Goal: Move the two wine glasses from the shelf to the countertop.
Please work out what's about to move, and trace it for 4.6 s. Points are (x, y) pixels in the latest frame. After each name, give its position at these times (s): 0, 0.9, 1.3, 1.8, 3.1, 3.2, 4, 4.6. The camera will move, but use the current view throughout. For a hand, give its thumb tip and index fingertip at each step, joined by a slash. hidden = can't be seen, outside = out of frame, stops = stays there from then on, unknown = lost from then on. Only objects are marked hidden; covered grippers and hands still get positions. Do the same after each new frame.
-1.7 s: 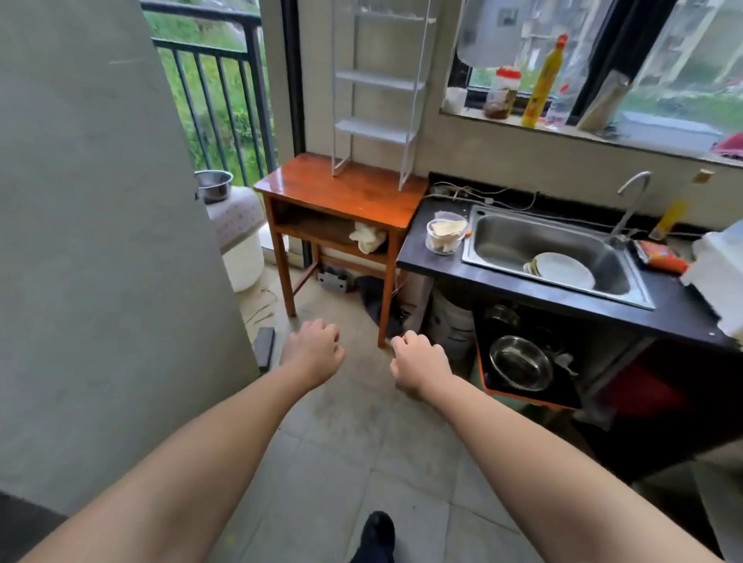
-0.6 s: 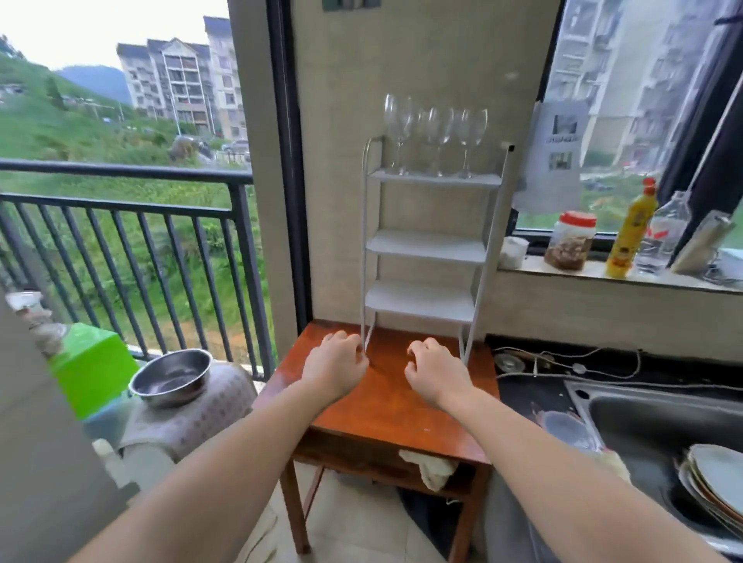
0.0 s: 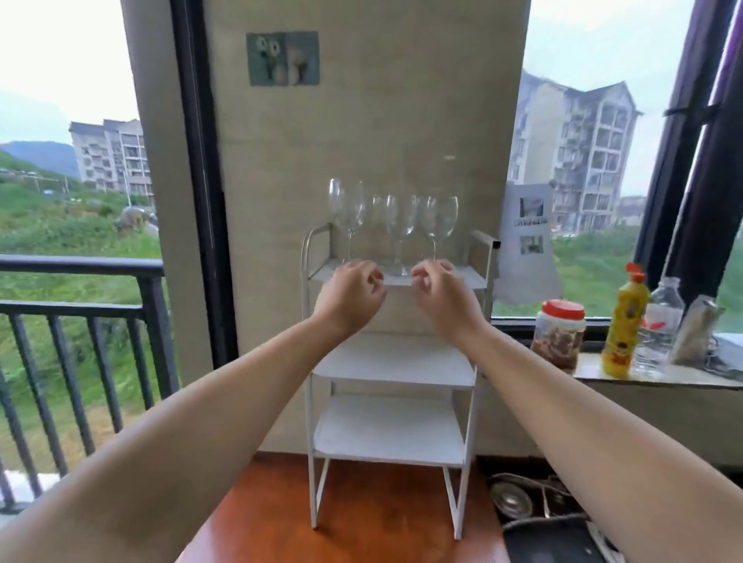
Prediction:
small clear wine glass: (401, 228) (402, 226) (404, 209) (382, 218) hidden hidden hidden hidden
small clear wine glass: (438, 228) (439, 227) (446, 210) (449, 219) hidden hidden hidden hidden
left hand: (376, 282)/(377, 282) (402, 248)/(403, 257) (404, 233)/(405, 244) (386, 246)/(385, 263) unknown
right hand: (419, 278)/(416, 274) (434, 253)/(429, 250) (437, 234)/(431, 231) (435, 251)/(434, 250) unknown

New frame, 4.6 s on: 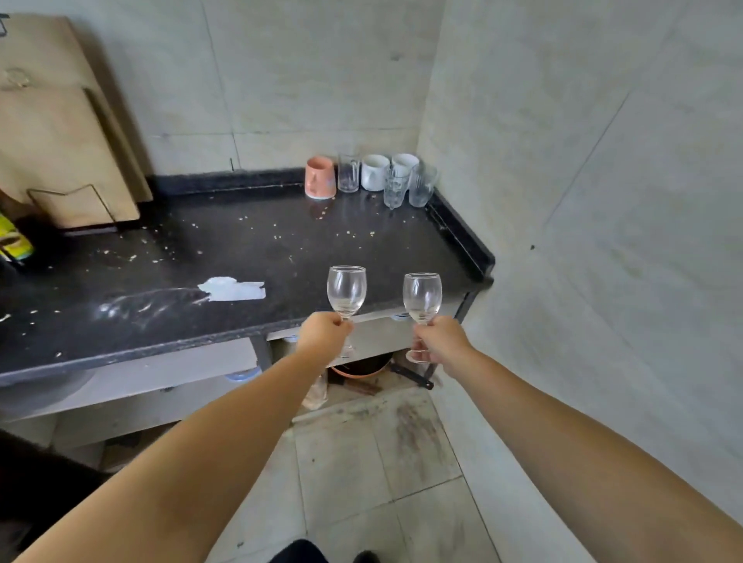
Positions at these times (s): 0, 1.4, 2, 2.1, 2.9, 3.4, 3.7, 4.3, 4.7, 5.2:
small clear wine glass: (346, 302) (340, 188) (343, 191) (345, 186) (345, 186) (345, 186) hidden hidden hidden hidden
small clear wine glass: (421, 309) (368, 188) (368, 187) (368, 184) (368, 184) (368, 184) hidden hidden hidden hidden
left hand: (347, 324)/(340, 339) (341, 196)/(339, 203) (340, 202)/(336, 203) (335, 200)/(333, 200) (286, 211)/(291, 216) (216, 351)/(218, 356) outside unknown
right hand: (417, 330)/(412, 329) (364, 200)/(361, 201) (364, 200)/(367, 197) (366, 200)/(373, 194) (348, 199)/(342, 197) (274, 296)/(262, 298) (184, 493)/(168, 491) unknown

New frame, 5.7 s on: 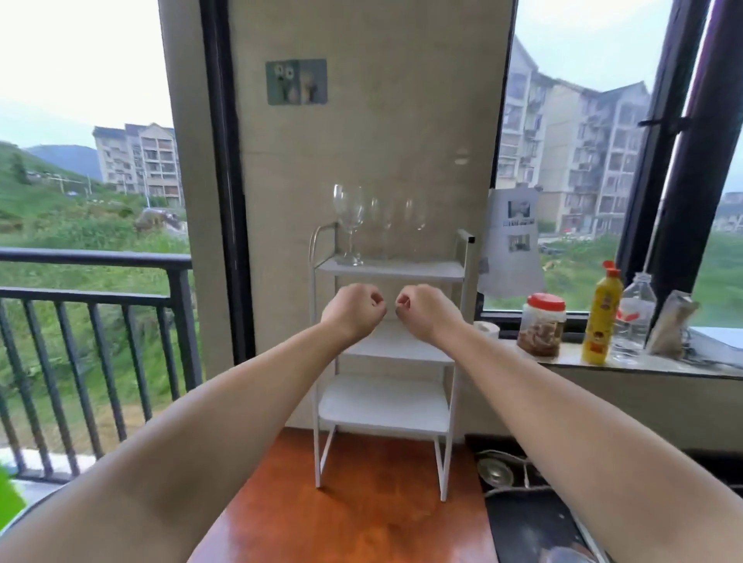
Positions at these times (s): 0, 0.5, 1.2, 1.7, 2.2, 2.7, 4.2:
small clear wine glass: (383, 224) (383, 224) (387, 223) (392, 207) (370, 193) (393, 319) hidden
small clear wine glass: (416, 225) (416, 225) (418, 223) (432, 203) (427, 194) (478, 325) hidden
left hand: (377, 306)/(378, 318) (388, 238)/(387, 240) (391, 242)/(398, 241) (387, 227)/(391, 227) (370, 221)/(380, 221) (395, 343)/(403, 350) unknown
right hand: (406, 307)/(402, 318) (407, 235)/(407, 241) (410, 245)/(407, 238) (422, 225)/(419, 218) (414, 221)/(413, 217) (456, 348)/(450, 346) unknown

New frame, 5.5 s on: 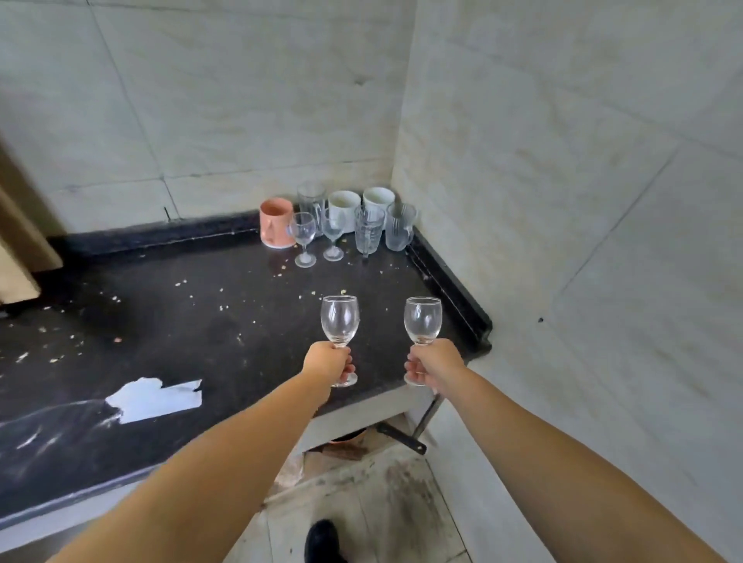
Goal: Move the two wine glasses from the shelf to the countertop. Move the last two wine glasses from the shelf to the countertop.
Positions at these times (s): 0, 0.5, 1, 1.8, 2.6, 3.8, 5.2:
small clear wine glass: (340, 331) (370, 242) (388, 237) (392, 232) (395, 233) (399, 253) hidden
small clear wine glass: (421, 332) (414, 234) (417, 227) (418, 226) (418, 227) (424, 250) hidden
left hand: (345, 353)/(349, 355) (372, 273)/(375, 272) (387, 262)/(388, 261) (390, 259)/(392, 261) (390, 264)/(394, 258) (164, 397)/(166, 399) unknown
right hand: (411, 358)/(409, 351) (406, 264)/(404, 267) (406, 257)/(403, 257) (406, 262)/(405, 255) (410, 267)/(411, 259) (251, 356)/(250, 350) unknown

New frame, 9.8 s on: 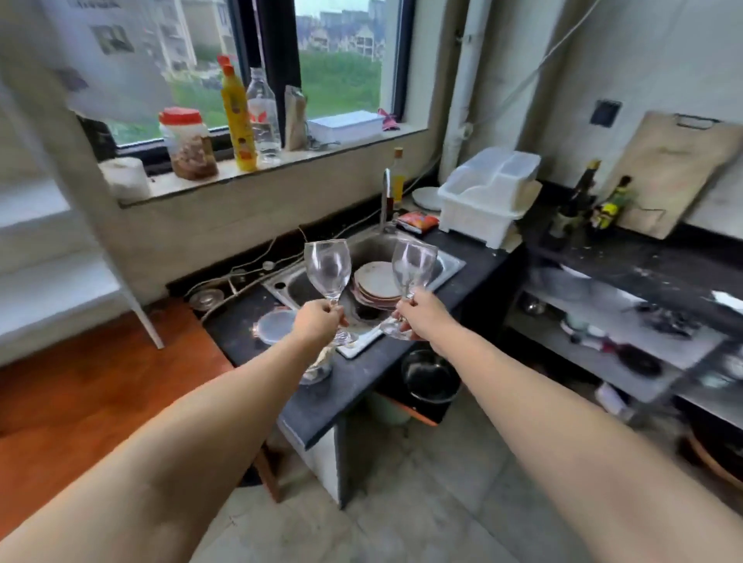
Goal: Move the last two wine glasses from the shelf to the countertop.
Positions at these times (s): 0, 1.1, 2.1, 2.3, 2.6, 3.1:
large clear wine glass: (331, 282) (711, 320) outside outside outside outside
large clear wine glass: (411, 280) outside outside outside outside outside
left hand: (339, 311)/(345, 325) (688, 350)/(695, 354) outside outside outside outside
right hand: (403, 304)/(399, 308) outside outside outside outside outside

